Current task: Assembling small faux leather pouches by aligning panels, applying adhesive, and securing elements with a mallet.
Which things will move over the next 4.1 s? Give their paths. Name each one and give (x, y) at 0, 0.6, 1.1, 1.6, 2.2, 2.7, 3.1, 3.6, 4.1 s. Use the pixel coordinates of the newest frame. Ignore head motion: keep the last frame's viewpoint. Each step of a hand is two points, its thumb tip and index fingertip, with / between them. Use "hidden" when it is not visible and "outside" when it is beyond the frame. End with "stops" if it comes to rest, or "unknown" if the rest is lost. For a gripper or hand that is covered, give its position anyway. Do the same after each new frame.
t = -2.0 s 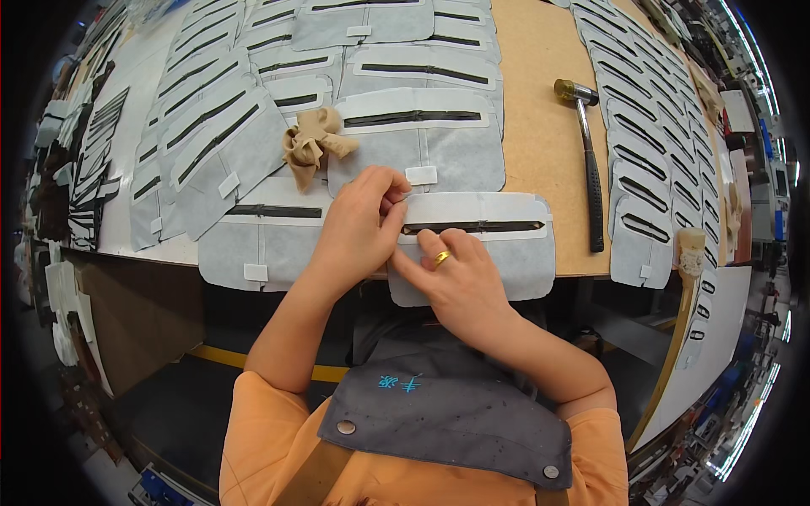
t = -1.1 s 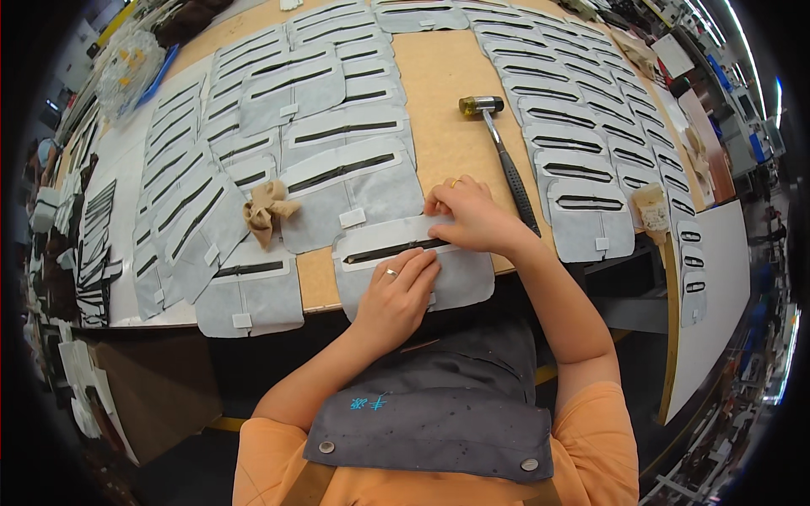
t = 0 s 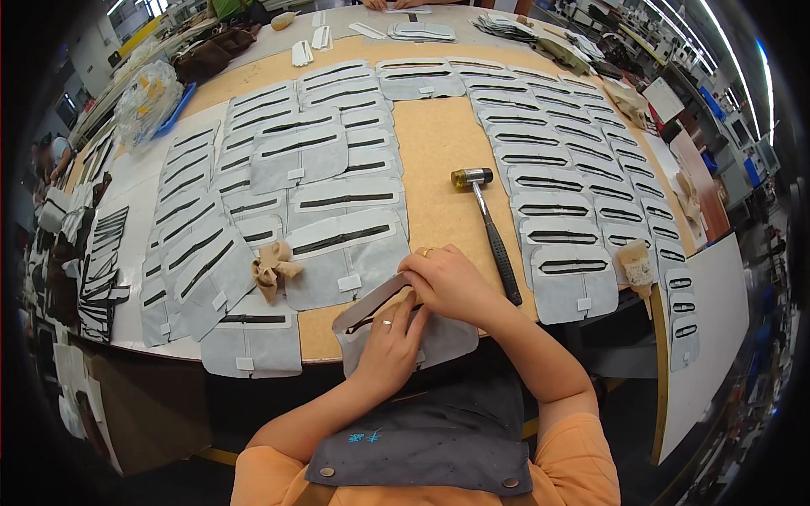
left hand: (410, 336)/(423, 305) (414, 321)/(427, 299) (428, 311)/(427, 301) (423, 311)/(435, 300) (423, 316)/(443, 292) (422, 310)/(439, 290) (420, 318)/(442, 299) (406, 324)/(417, 309) (395, 327)/(397, 315)
right hand: (408, 276)/(405, 271) (412, 267)/(409, 264) (462, 276)/(457, 262) (464, 302)/(451, 285) (464, 300)/(459, 284) (463, 304)/(452, 283) (470, 306)/(453, 291) (455, 313)/(441, 292) (424, 325)/(414, 307)

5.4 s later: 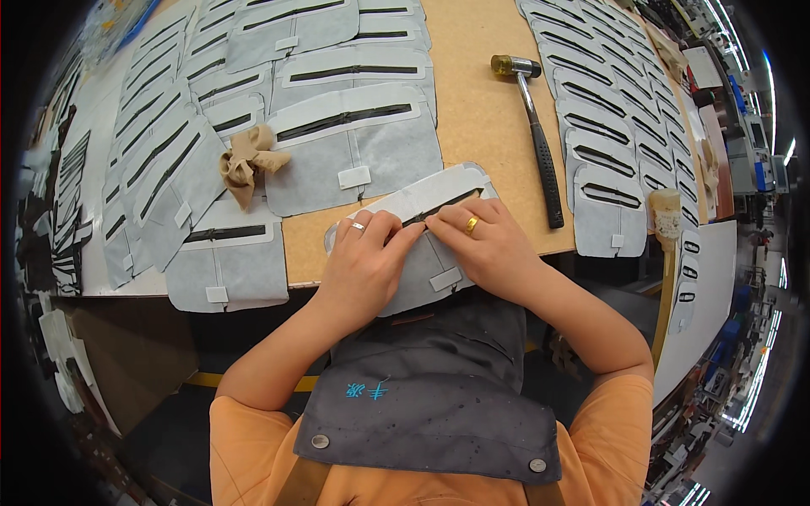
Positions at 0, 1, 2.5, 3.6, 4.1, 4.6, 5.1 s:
grey pouch panel with slit: (415, 239) (418, 241) (420, 240) (394, 190) (399, 189) stops
left hand: (395, 251)/(418, 228) (362, 271)/(376, 248) (391, 265)/(407, 239) (439, 218)/(440, 195) (438, 213)/(454, 204) (416, 228)/(430, 210) (398, 235)/(410, 216)
right hand: (452, 241)/(438, 221) (425, 254)/(401, 236) (453, 251)/(426, 233) (485, 198)/(483, 185) (487, 209)/(481, 198) (469, 220)/(461, 195) (434, 234)/(429, 211)

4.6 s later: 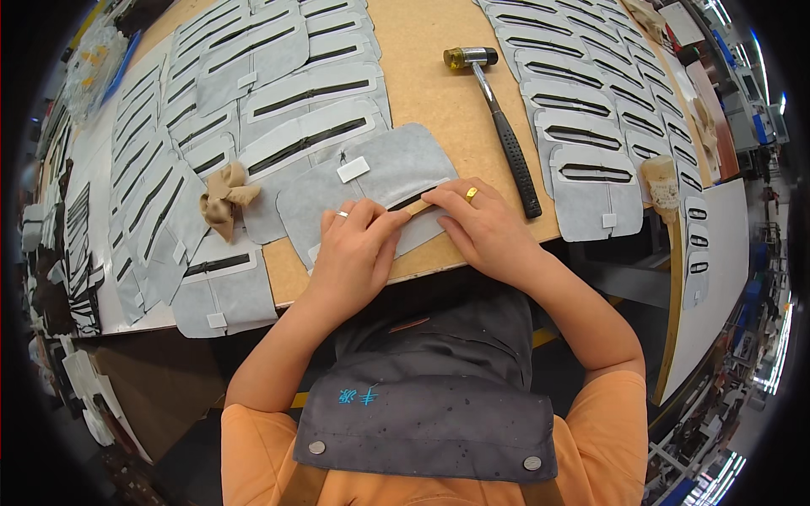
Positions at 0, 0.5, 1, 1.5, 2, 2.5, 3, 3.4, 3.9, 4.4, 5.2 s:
mallet with black handle: (499, 121) (499, 121) (499, 121) (499, 121) (499, 121) (499, 121) (499, 121) (511, 117) (472, 244) (501, 248) (455, 223)
left hand: (392, 237)/(402, 217) (376, 246)/(383, 226) (364, 251)/(375, 235) (363, 261)/(379, 238) (362, 254)/(372, 229) (324, 283)/(330, 262) (336, 287)/(337, 272) (377, 284)/(382, 262) (394, 281)/(396, 255) (396, 275)/(392, 247) (389, 268)/(385, 243)
right hand: (445, 221)/(430, 198) (409, 241)/(398, 219) (410, 238)/(392, 229) (414, 245)/(399, 232) (397, 253)/(381, 233) (398, 261)/(373, 243) (449, 211)/(431, 193) (509, 139)/(522, 115) (501, 288)/(481, 244) (507, 294)/(509, 255) (489, 263)/(458, 218)

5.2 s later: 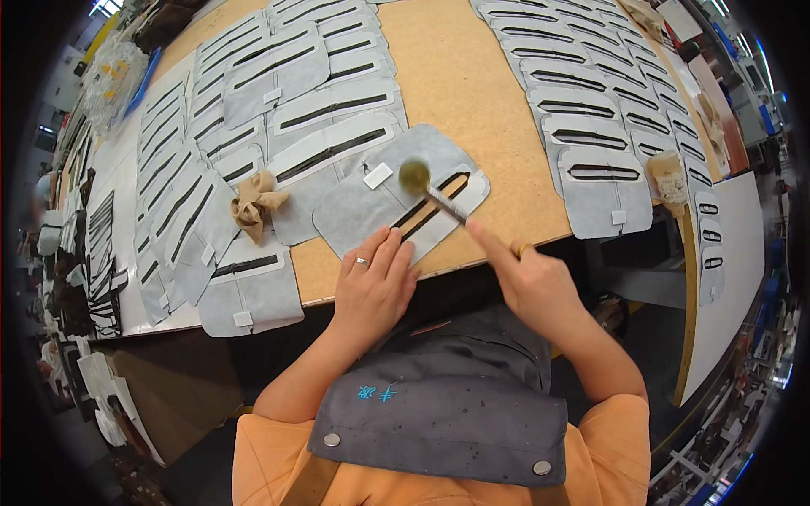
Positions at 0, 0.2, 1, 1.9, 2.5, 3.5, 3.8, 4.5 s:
grey pouch panel with slit: (401, 199) (390, 212) (389, 220) stops
mallet with black handle: (471, 224) (497, 144) (492, 133) stops
glue squeeze bottle: (668, 178) (668, 178) (689, 174) (576, 201) (566, 251) (575, 173) (555, 185) (644, 166)
left hand: (410, 270)/(406, 245) (379, 276)/(381, 260) (441, 239)/(440, 227) (446, 237)/(441, 232) (445, 237)/(439, 233) (448, 237)/(444, 234) (448, 237)/(444, 234) (410, 217)/(407, 196)
right hand: (505, 262)/(473, 219) (527, 163)/(524, 127) (707, 170)/(671, 157) (557, 231)/(570, 174) (507, 293)/(570, 203) (569, 199)/(580, 147) (521, 224)/(555, 145) (670, 188)/(638, 141)

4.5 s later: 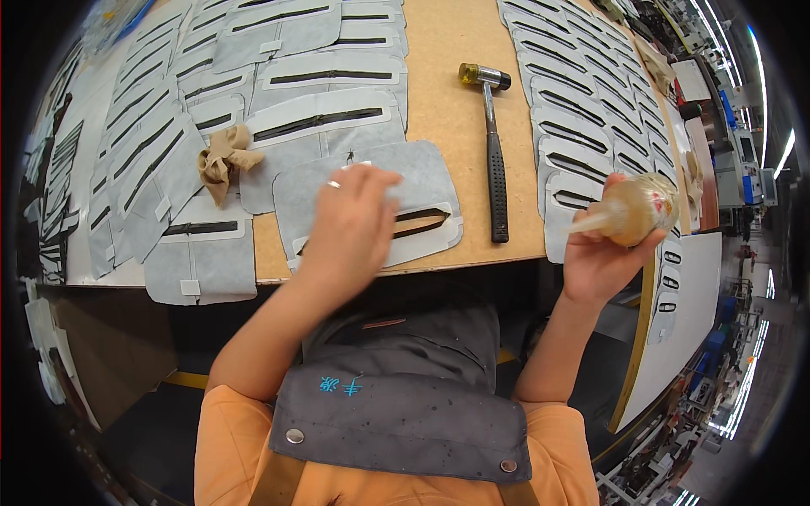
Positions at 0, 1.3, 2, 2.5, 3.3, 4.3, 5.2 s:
grey pouch panel with slit: (370, 206) (360, 229) hidden hidden (361, 229) stops
glue squeeze bottle: (635, 210) (535, 179) (523, 174) (539, 175) (530, 217) (585, 210) (593, 207)
left hand: (390, 207)/(392, 183) (398, 221)/(400, 205) unknown
right hand: (654, 235)/(630, 184) (511, 197)/(527, 155) (480, 202)/(510, 158) (502, 199)/(534, 156) (487, 244)/(539, 181) (574, 235)/(587, 180) (636, 235)/(573, 170)

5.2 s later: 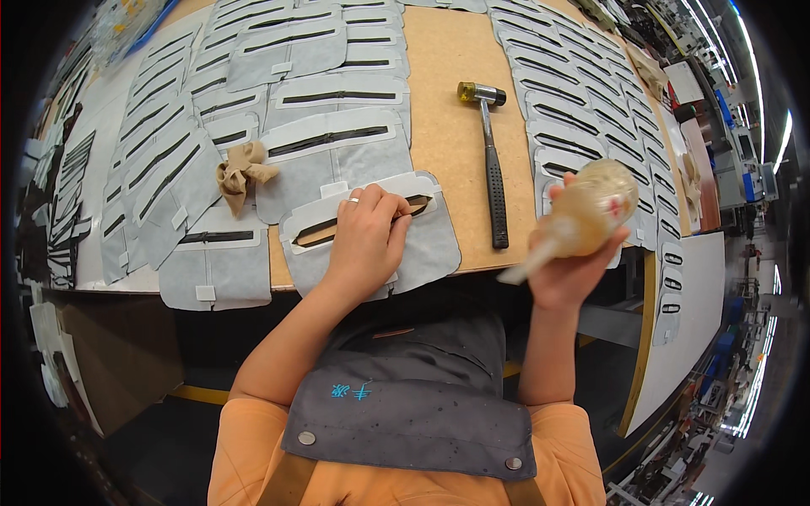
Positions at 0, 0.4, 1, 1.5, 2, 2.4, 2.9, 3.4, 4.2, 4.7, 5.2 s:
grey pouch panel with slit: (370, 238) (370, 234) (363, 229) (406, 208) (501, 150) (568, 44) (445, 13) (443, 4) stops
glue squeeze bottle: (589, 210) (641, 210) (627, 205) (635, 214) (643, 223) stops
grey pouch panel with slit: (286, 48) (286, 48) (286, 48) (286, 48) (286, 48) (286, 48) (286, 48) (286, 48) outside (380, 263) (375, 263)
left hand: (401, 221)/(399, 216) (394, 221)/(393, 217) (388, 215)/(387, 211) (445, 191)/(442, 183) (494, 162)/(492, 148) (470, 213)/(477, 204) (462, 214)/(468, 204) (472, 208)/(476, 198) (487, 196)/(488, 185) (411, 253)/(413, 223) (409, 264)/(415, 231)
right hand: (632, 235)/(568, 176) (637, 204)/(664, 189) (613, 212)/(638, 193) (605, 179)/(623, 155) (580, 161)/(573, 127) (610, 48)/(586, 6) (482, 17)/(490, 1) (351, 16)/(357, 12) outside (439, 216)/(432, 197) (423, 210)/(425, 203)

